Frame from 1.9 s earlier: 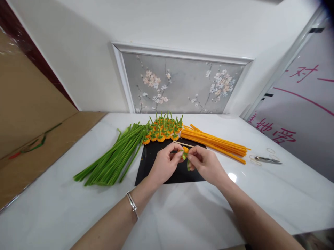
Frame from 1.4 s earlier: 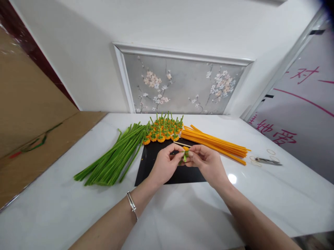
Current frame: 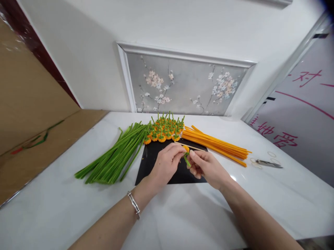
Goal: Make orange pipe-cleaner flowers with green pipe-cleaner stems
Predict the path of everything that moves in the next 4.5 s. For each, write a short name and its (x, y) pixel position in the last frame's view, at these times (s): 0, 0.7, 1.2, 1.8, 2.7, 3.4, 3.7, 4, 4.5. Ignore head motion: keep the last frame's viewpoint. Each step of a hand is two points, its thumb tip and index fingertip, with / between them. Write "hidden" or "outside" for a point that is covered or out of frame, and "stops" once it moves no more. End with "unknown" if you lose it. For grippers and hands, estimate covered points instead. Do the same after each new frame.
left hand: (183, 152)/(189, 155) (189, 154)/(189, 157) (191, 153)/(187, 154) (189, 150)/(187, 144) (189, 152)/(184, 145) (190, 154)/(187, 154) stops
right hand: (190, 151)/(190, 164) (195, 158)/(192, 163) (192, 151)/(192, 156) (193, 150)/(193, 155) (192, 151)/(193, 155) (189, 158)/(191, 163) (189, 156)/(191, 160) (188, 152)/(192, 157) (189, 158)/(188, 156)

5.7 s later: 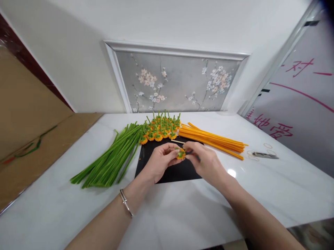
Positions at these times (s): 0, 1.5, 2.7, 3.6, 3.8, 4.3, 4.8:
orange pipe-cleaner flower with green stem: (181, 154) (184, 152) (182, 153) (185, 159) (186, 160) (183, 154) (184, 156)
left hand: (183, 150)/(181, 150) (185, 151)/(184, 150) (181, 146)/(182, 150) (190, 158)/(191, 156) (191, 158)/(192, 156) (186, 153)/(187, 151) (184, 152)/(185, 154)
right hand: (191, 154)/(183, 150) (189, 151)/(188, 153) (189, 149)/(188, 151) (191, 153)/(183, 156) (192, 153)/(183, 158) (189, 153)/(190, 159) (189, 156)/(191, 161)

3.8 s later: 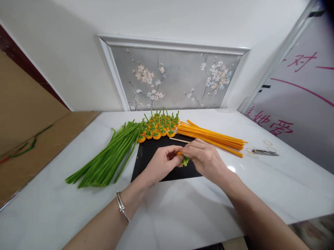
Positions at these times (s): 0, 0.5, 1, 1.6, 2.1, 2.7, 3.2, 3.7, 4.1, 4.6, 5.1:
orange pipe-cleaner flower with green stem: (183, 158) (180, 152) (182, 154) (180, 147) (181, 147) (176, 147) (178, 150) (179, 151) (180, 151) (174, 148) (177, 150)
left hand: (188, 157)/(190, 155) (183, 151)/(184, 149) (181, 150)/(183, 152) (177, 143)/(183, 143) (182, 150)/(186, 144) (179, 151)/(181, 143) (181, 155)/(185, 145) (181, 157)/(184, 141) (181, 155)/(180, 147) (172, 153)/(177, 144) (174, 150)/(183, 144)
right hand: (190, 152)/(181, 157) (186, 152)/(188, 157) (187, 154)/(189, 159) (184, 154)/(185, 155) (186, 152)/(184, 151) (190, 148)/(188, 145) (185, 152)/(184, 152) (185, 151)/(185, 148) (185, 154)/(178, 149) (182, 153)/(184, 158) (179, 161)/(179, 157)

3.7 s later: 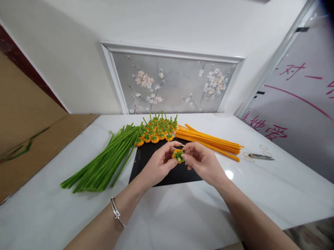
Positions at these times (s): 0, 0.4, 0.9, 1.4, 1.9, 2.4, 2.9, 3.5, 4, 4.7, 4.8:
orange pipe-cleaner flower with green stem: (178, 156) (178, 156) (173, 152) (176, 154) (178, 157) (180, 146) (177, 148) (181, 151) (178, 149) stops
left hand: (180, 162)/(183, 146) (179, 159)/(179, 152) (170, 157)/(175, 148) (172, 155)/(182, 149) (174, 156)/(184, 155) (179, 154)/(180, 154) (179, 153)/(179, 157) (183, 156)/(183, 159) (180, 155)/(180, 157) stops
right hand: (184, 155)/(184, 153) (183, 159)/(177, 153) (180, 157)/(183, 163) (177, 165)/(177, 162) (181, 168)/(184, 170) (179, 155)/(181, 160) (176, 159)/(175, 162) (180, 155)/(177, 146) (181, 157)/(177, 144) (183, 156)/(182, 143) (183, 157)/(180, 145)

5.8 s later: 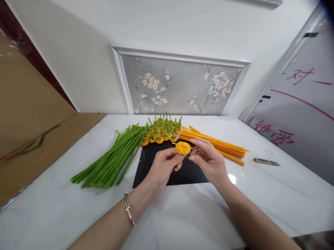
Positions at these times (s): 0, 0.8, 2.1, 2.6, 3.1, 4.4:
left hand: (186, 154)/(185, 157) (183, 153)/(183, 155) (187, 156)/(189, 147) (186, 155)/(190, 149) (184, 155)/(189, 149) (179, 152)/(180, 143)
right hand: (190, 157)/(191, 142) (195, 151)/(192, 145) (191, 158)/(188, 152) (191, 158)/(188, 153) (193, 157)/(190, 151) (192, 152)/(188, 144)

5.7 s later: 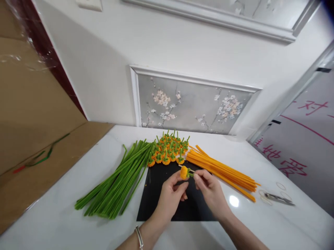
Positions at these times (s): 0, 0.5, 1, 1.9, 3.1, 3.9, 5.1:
orange pipe-cleaner flower with green stem: (185, 173) (159, 167) (157, 167) (159, 163) stops
orange pipe cleaner: hidden hidden hidden hidden (221, 176) (234, 187) (185, 178)
left hand: (189, 182)/(187, 173) (182, 177)/(184, 183) (183, 178)/(185, 183) (185, 178)/(185, 176) (190, 181)/(189, 182) (189, 180)/(189, 181) (178, 171)/(178, 174)
right hand: (194, 174)/(193, 179) (162, 164)/(164, 165) (159, 165)/(159, 162) (202, 178)/(196, 178) (206, 165)/(202, 165) (207, 162)/(204, 166) (176, 175)/(174, 179)

